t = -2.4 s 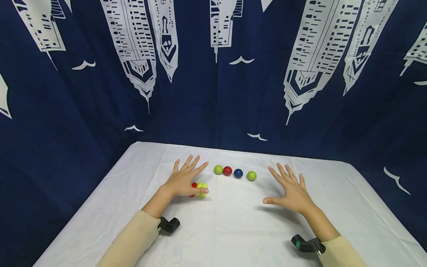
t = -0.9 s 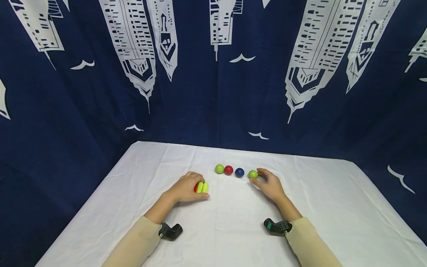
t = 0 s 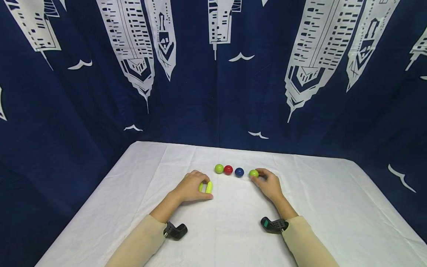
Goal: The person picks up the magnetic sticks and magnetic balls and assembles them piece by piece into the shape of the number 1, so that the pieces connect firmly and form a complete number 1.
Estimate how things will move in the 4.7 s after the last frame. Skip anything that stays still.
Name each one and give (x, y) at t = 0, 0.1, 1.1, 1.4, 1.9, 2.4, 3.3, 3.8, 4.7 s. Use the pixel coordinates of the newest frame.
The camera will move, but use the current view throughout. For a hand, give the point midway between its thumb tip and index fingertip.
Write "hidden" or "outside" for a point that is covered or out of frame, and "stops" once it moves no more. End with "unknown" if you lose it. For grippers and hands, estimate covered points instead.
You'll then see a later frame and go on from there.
yellow-green magnetic stick: (209, 188) (210, 189) (212, 187) (214, 185) (223, 185) (233, 190) (251, 196) (255, 194) (258, 194)
left hand: (215, 190) (216, 191) (219, 186) (220, 186) (230, 183) (239, 188) (257, 194) (261, 192) (264, 192)

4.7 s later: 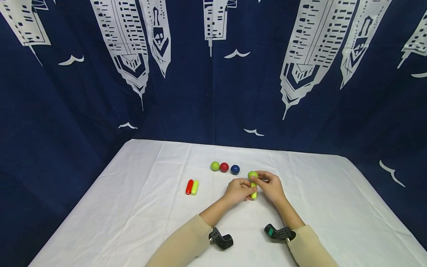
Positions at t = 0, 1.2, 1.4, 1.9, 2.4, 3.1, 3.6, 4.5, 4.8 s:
left hand: (260, 188) (259, 189) (259, 189) (258, 190) (259, 191) (244, 167) (244, 160) (243, 170) (245, 167)
right hand: (258, 174) (261, 182) (259, 185) (257, 187) stops

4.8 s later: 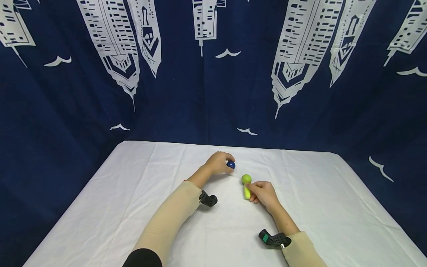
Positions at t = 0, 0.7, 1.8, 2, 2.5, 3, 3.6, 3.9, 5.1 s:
blue magnetic ball: (231, 165) (235, 168) (235, 195) (237, 198) (245, 205) (248, 205) (249, 204) (249, 203) (247, 199)
left hand: (238, 166) (242, 169) (243, 197) (245, 200) (252, 202) (255, 201) (256, 200) (256, 200) (254, 196)

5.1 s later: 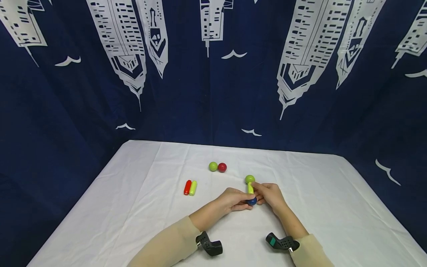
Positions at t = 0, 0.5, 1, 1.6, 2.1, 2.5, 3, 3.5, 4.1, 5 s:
green magnetic ball: (250, 179) (249, 176) (249, 173) stops
yellow-green magnetic stick: (250, 189) (249, 185) (249, 181) stops
blue magnetic ball: (252, 200) (251, 195) (251, 192) (250, 189) stops
yellow-green magnetic stick: (193, 188) (193, 188) (193, 188) (193, 188) (193, 188) (193, 188) (193, 188) (193, 188) (197, 187) (208, 188)
left hand: (259, 197) (258, 192) (257, 188) (254, 185) (250, 187) (238, 188) (215, 177) (200, 181) (201, 184) (215, 186)

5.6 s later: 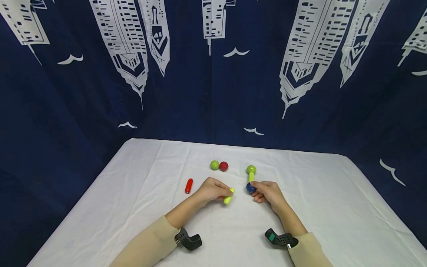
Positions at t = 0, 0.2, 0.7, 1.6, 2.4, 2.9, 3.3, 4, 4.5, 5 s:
yellow-green magnetic stick: (229, 196) (234, 198) (243, 200) (248, 202) stops
left hand: (236, 193) (241, 195) (249, 197) (254, 197) stops
right hand: (256, 186) (255, 186) (255, 187) (256, 187) (256, 187) (256, 187) (256, 187) (260, 193) (257, 198) (255, 199)

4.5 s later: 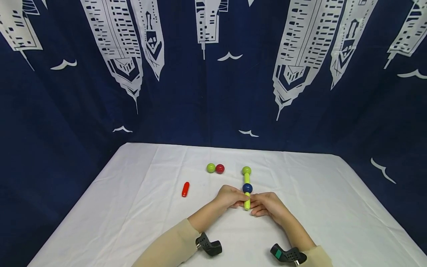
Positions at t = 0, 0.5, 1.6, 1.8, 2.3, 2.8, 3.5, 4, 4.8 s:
left hand: (253, 197) (252, 197) (243, 191) (240, 186) (230, 173) (226, 157) (226, 168) (226, 168) (232, 172)

